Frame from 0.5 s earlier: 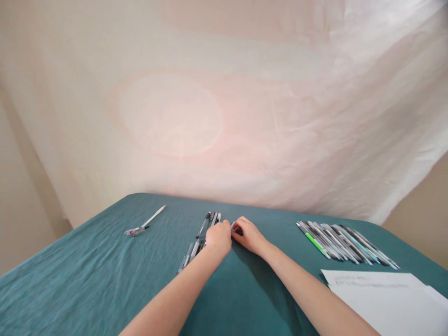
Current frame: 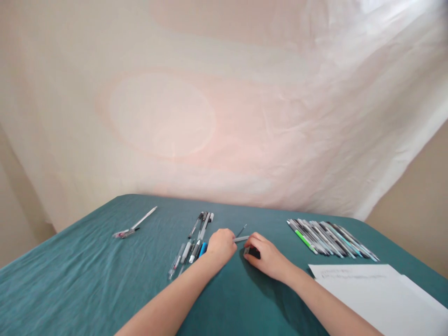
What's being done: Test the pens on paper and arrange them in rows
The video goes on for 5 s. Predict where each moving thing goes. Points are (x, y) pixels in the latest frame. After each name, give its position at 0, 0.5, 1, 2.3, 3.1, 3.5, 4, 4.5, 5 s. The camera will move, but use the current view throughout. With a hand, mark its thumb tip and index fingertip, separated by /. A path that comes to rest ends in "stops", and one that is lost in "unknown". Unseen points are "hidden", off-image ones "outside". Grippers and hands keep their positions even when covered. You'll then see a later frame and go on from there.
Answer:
translucent pen barrel: (239, 240) (255, 234) (240, 217) (245, 233) (236, 229) (237, 230) (240, 231) stops
thin ink refill: (241, 231) (258, 232) (264, 241) (263, 243) hidden hidden hidden hidden hidden
small black pen end plug: hidden hidden (248, 255) hidden (252, 254) (260, 235) stops
left hand: (231, 244)/(235, 245) (252, 242)/(257, 237) (242, 225)/(244, 223) (256, 235)/(259, 240) (240, 228)/(243, 229) (241, 230)/(244, 230) (244, 231)/(247, 233) stops
right hand: (249, 256)/(246, 251) (262, 236)/(256, 231) (265, 234)/(257, 234) (274, 227)/(262, 234) (254, 261)/(251, 260) (264, 240)/(259, 235) stops

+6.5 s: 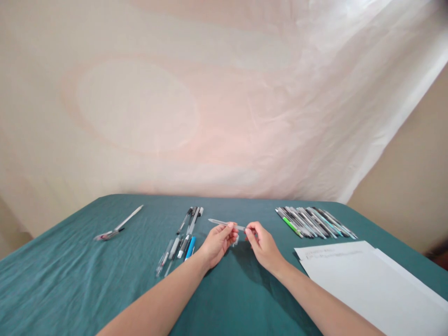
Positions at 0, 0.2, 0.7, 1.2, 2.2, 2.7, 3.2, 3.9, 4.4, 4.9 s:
translucent pen barrel: (227, 224) (229, 225) (230, 225) (229, 225) (228, 224) (228, 225) (228, 224) (253, 234) (312, 214) (313, 251)
small black pen end plug: hidden hidden hidden hidden hidden hidden hidden hidden (326, 219) (326, 267)
white paper sheets: (366, 283) (366, 283) (366, 283) (366, 283) (366, 283) (366, 283) (366, 283) (366, 283) (366, 283) (381, 289)
left hand: (233, 225)/(236, 225) (234, 226)/(238, 227) (235, 226)/(238, 227) (235, 226)/(237, 227) (234, 226)/(237, 227) (234, 225)/(237, 226) (234, 225)/(237, 227) (247, 236)/(249, 252) (246, 248)/(251, 245) (239, 243)/(245, 241)
right hand: (249, 231)/(246, 234) (251, 230)/(248, 240) (252, 231)/(248, 239) (251, 231)/(248, 238) (249, 232)/(248, 237) (250, 231)/(247, 240) (249, 232)/(247, 242) (252, 231)/(245, 225) (301, 213)/(295, 210) (301, 250)/(295, 245)

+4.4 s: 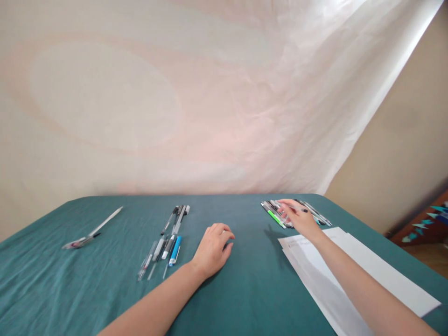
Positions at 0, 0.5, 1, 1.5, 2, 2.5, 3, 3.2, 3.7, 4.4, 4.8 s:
translucent pen barrel: (293, 207) (294, 241) (283, 235) (281, 235) (311, 226) (329, 231) stops
small black pen end plug: (305, 211) (305, 255) (291, 245) (287, 245) (319, 238) (351, 231) (349, 226) stops
white paper sheets: (345, 270) (347, 270) (339, 269) (336, 269) (333, 276) stops
right hand: (284, 207)/(278, 204) (284, 241)/(278, 237) (274, 231)/(271, 233) (272, 232)/(269, 232) (303, 223)/(298, 224) (315, 230)/(314, 230) (314, 229)/(315, 233) stops

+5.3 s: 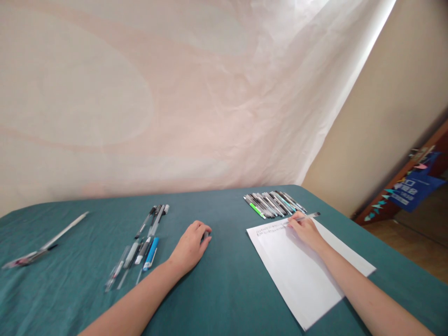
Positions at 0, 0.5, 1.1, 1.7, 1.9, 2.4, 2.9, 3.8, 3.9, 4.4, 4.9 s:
translucent pen barrel: (303, 218) (307, 219) (235, 225) (209, 252) (210, 255) (208, 251) (210, 252) (213, 255) (213, 256) (211, 251) (210, 247)
small black pen end plug: (318, 214) (323, 215) (252, 231) (226, 269) (224, 270) (222, 267) (225, 271) (227, 276) (227, 277) (225, 271) (221, 268)
left hand: (209, 238)/(213, 233) (208, 237)/(213, 230) (196, 225)/(199, 223) (192, 226)/(191, 218) (192, 225)/(190, 219) (196, 225)/(197, 219) (193, 220)/(204, 222) (196, 224)/(206, 224) (196, 225)/(206, 224) (197, 224)/(202, 218) (203, 228)/(199, 216)
right hand: (291, 220)/(292, 224) (293, 219)/(293, 222) (229, 223)/(223, 221) (210, 260)/(198, 249) (209, 262)/(196, 251) (209, 258)/(197, 248) (210, 259)/(199, 257) (210, 259)/(203, 261) (211, 258)/(204, 261) (208, 254)/(202, 256) (205, 262)/(199, 245)

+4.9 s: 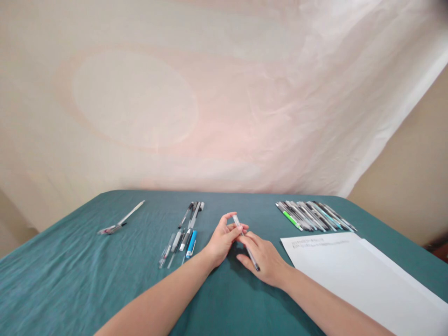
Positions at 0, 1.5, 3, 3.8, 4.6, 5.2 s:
translucent pen barrel: (247, 246) (241, 233) hidden hidden hidden hidden
left hand: (241, 226)/(236, 215) (240, 223)/(229, 211) (249, 245)/(253, 241) (247, 268)/(254, 260) (227, 254)/(231, 246) (183, 241)/(187, 237)
right hand: (242, 259)/(236, 242) (247, 247)/(239, 242) (283, 223)/(285, 222) (273, 229)/(271, 230) (272, 231)/(271, 231) (224, 251)/(219, 253)

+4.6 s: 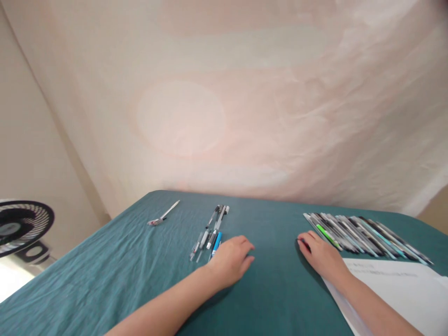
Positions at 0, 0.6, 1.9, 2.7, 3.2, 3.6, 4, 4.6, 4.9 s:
blue pen barrel: (217, 244) (217, 244) (273, 245) (271, 237) (268, 241) (265, 239) stops
white pen grip section: (211, 240) hidden (244, 230) (241, 219) (240, 219) (244, 220) (254, 227) (254, 227) (245, 219)
dark-tipped ink refill: (211, 252) (211, 252) (247, 237) (247, 221) (246, 220) (248, 219) (255, 222) stops
left hand: (250, 257)/(254, 250) (211, 238)/(213, 235) (245, 233)/(245, 235) (244, 217)/(244, 219) (244, 216)/(243, 218) (249, 218)/(248, 221) (259, 226)/(259, 228) (259, 226)/(259, 228) (247, 217)/(248, 218)
right hand: (301, 242)/(299, 242) (247, 254)/(242, 254) (276, 250)/(267, 241) (274, 240)/(271, 231) (269, 244)/(262, 238) (269, 244)/(262, 238) (269, 243)/(264, 238) stops

